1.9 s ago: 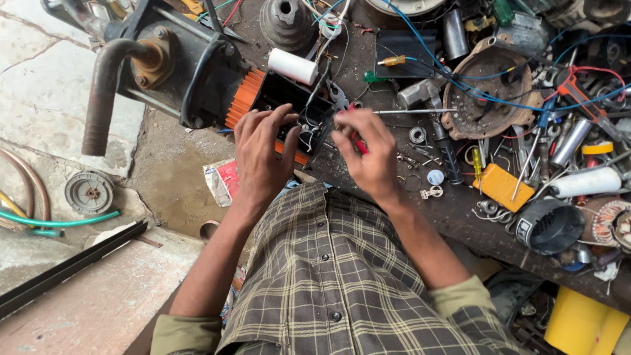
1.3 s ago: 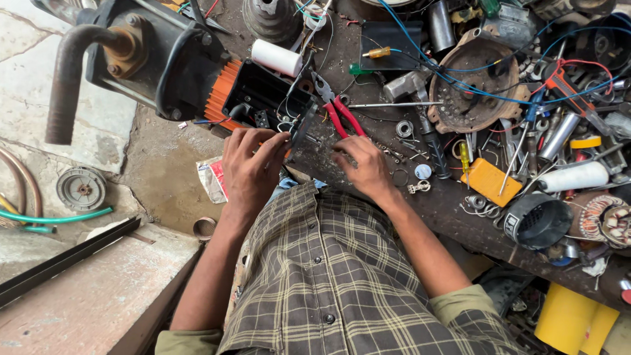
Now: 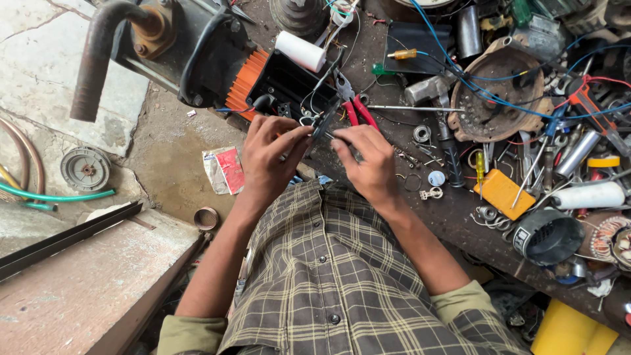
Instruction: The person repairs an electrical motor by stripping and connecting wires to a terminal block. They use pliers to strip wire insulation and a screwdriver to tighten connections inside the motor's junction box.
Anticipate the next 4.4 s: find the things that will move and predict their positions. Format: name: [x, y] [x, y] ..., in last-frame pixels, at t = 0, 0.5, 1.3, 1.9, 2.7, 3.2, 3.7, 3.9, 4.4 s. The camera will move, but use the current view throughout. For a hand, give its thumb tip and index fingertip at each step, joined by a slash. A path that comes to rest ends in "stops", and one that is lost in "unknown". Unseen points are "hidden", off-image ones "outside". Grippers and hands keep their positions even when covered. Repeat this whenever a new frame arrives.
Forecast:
thin white motor wires: [309, 120] [307, 129] [304, 134] [301, 129] [287, 127] stops
left hand: [310, 137]/[311, 125] [306, 144]/[310, 133] [305, 144]/[304, 130] [298, 134]/[297, 125] [272, 122]/[265, 103] [273, 111]/[268, 108] [270, 107]/[265, 107] [268, 109]/[262, 109] [262, 105]/[258, 109]
right hand: [334, 141]/[338, 130] [313, 144]/[320, 139] [316, 143]/[324, 139] [307, 141]/[322, 125] [294, 145]/[298, 140] [298, 121]/[303, 108] stops

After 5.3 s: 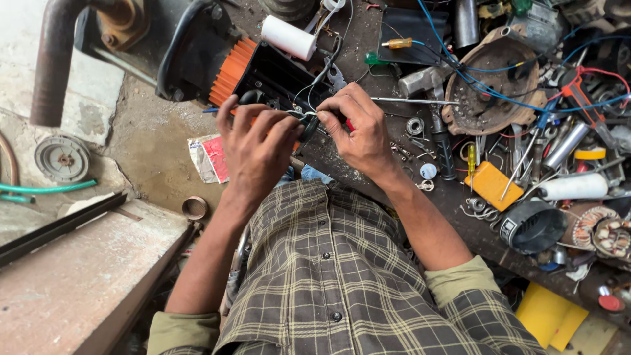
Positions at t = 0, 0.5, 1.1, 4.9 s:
blue test lead wires: [473, 84] [473, 84] [473, 84] [147, 249]
thin white motor wires: [304, 116] [300, 103] [282, 80] [282, 80]
left hand: [305, 124]/[296, 118] [297, 110]/[290, 98] [282, 173]/[277, 170] [163, 171]/[155, 158]
right hand: [319, 112]/[322, 109] [311, 112]/[312, 91] [394, 98]/[398, 89] unknown

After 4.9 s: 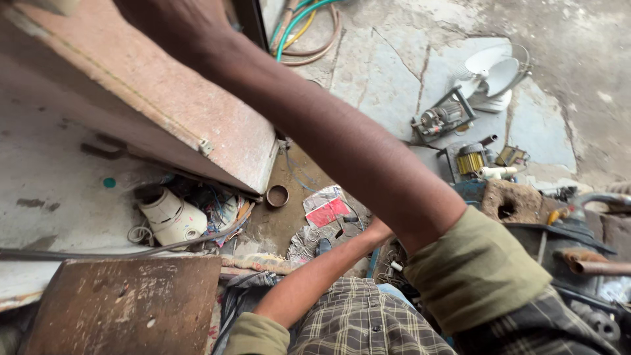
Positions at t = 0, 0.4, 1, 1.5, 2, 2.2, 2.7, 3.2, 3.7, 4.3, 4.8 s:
blue test lead wires: [308, 185] [308, 192] [444, 297] [452, 346] [453, 337] [445, 335] [446, 333] [451, 330] stops
left hand: [420, 213]/[417, 196] [417, 210]/[415, 204] [480, 302]/[459, 309] [515, 270]/[518, 264] [520, 283]/[535, 270] [515, 317]/[531, 314] [509, 326]/[523, 321] [508, 337]/[524, 332] stops

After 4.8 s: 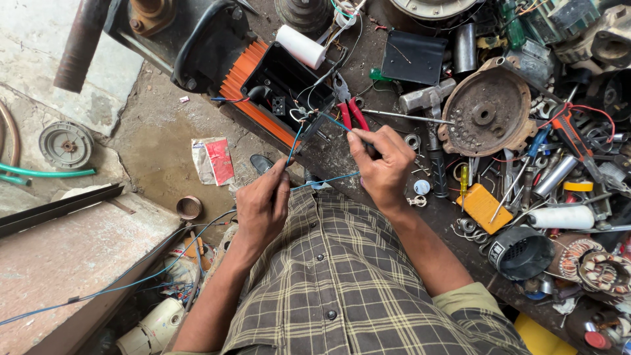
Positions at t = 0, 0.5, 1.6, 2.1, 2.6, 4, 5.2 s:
blue test lead wires: [320, 182] [321, 183] [7, 322] outside [52, 292] [306, 160] [303, 160]
left hand: [287, 177]/[289, 157] [289, 176]/[292, 156] outside unknown
right hand: [351, 134]/[355, 130] [356, 134]/[359, 130] [124, 215]/[119, 219] [58, 238]/[51, 244] [123, 218]/[120, 217] [351, 117]/[355, 115] [340, 112]/[344, 111]

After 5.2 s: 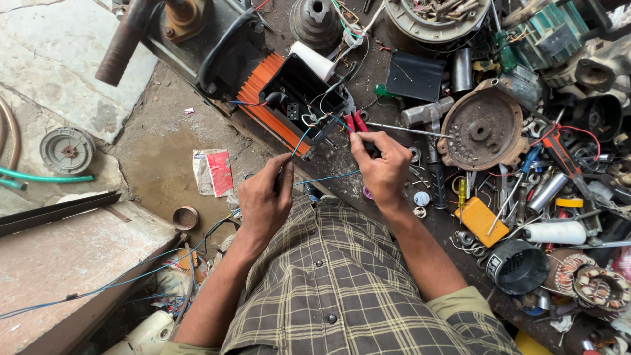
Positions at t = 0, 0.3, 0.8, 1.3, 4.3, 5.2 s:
blue test lead wires: [320, 179] [320, 179] [320, 179] [321, 179] [89, 314] [72, 244]
left hand: [293, 165]/[291, 157] [293, 164]/[291, 156] [294, 167]/[291, 159] [295, 166]/[292, 158] [94, 291]/[106, 278] [94, 253]/[100, 242]
right hand: [355, 136]/[359, 135] [355, 138]/[359, 138] [356, 138]/[362, 139] [360, 138]/[364, 140] outside [87, 207]/[77, 200]

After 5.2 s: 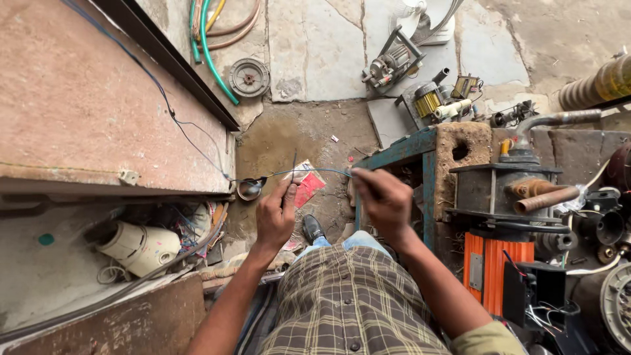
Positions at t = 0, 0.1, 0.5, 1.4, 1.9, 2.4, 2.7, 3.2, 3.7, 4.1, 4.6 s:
blue test lead wires: [301, 171] [290, 174] [284, 181] [279, 147] [255, 180] [273, 179] [269, 164] [278, 162] [295, 149] [347, 148] [360, 174]
left hand: [294, 185]/[297, 180] [299, 191]/[302, 186] [301, 198]/[302, 187] [265, 193]/[278, 192] [279, 180]/[288, 176] [243, 180]/[245, 159] [175, 203]/[163, 185] [279, 181]/[281, 173] [290, 170]/[297, 161] [328, 166]/[330, 167] [345, 157]/[344, 161]
right hand: [357, 175]/[359, 166] [339, 178]/[341, 171] [337, 172]/[339, 166] [358, 154]/[357, 151] [278, 176]/[274, 159] [323, 146]/[318, 144] [375, 107]/[373, 108] [291, 167]/[280, 162] [303, 178]/[298, 172] [352, 180]/[346, 173] [409, 243]/[407, 234]

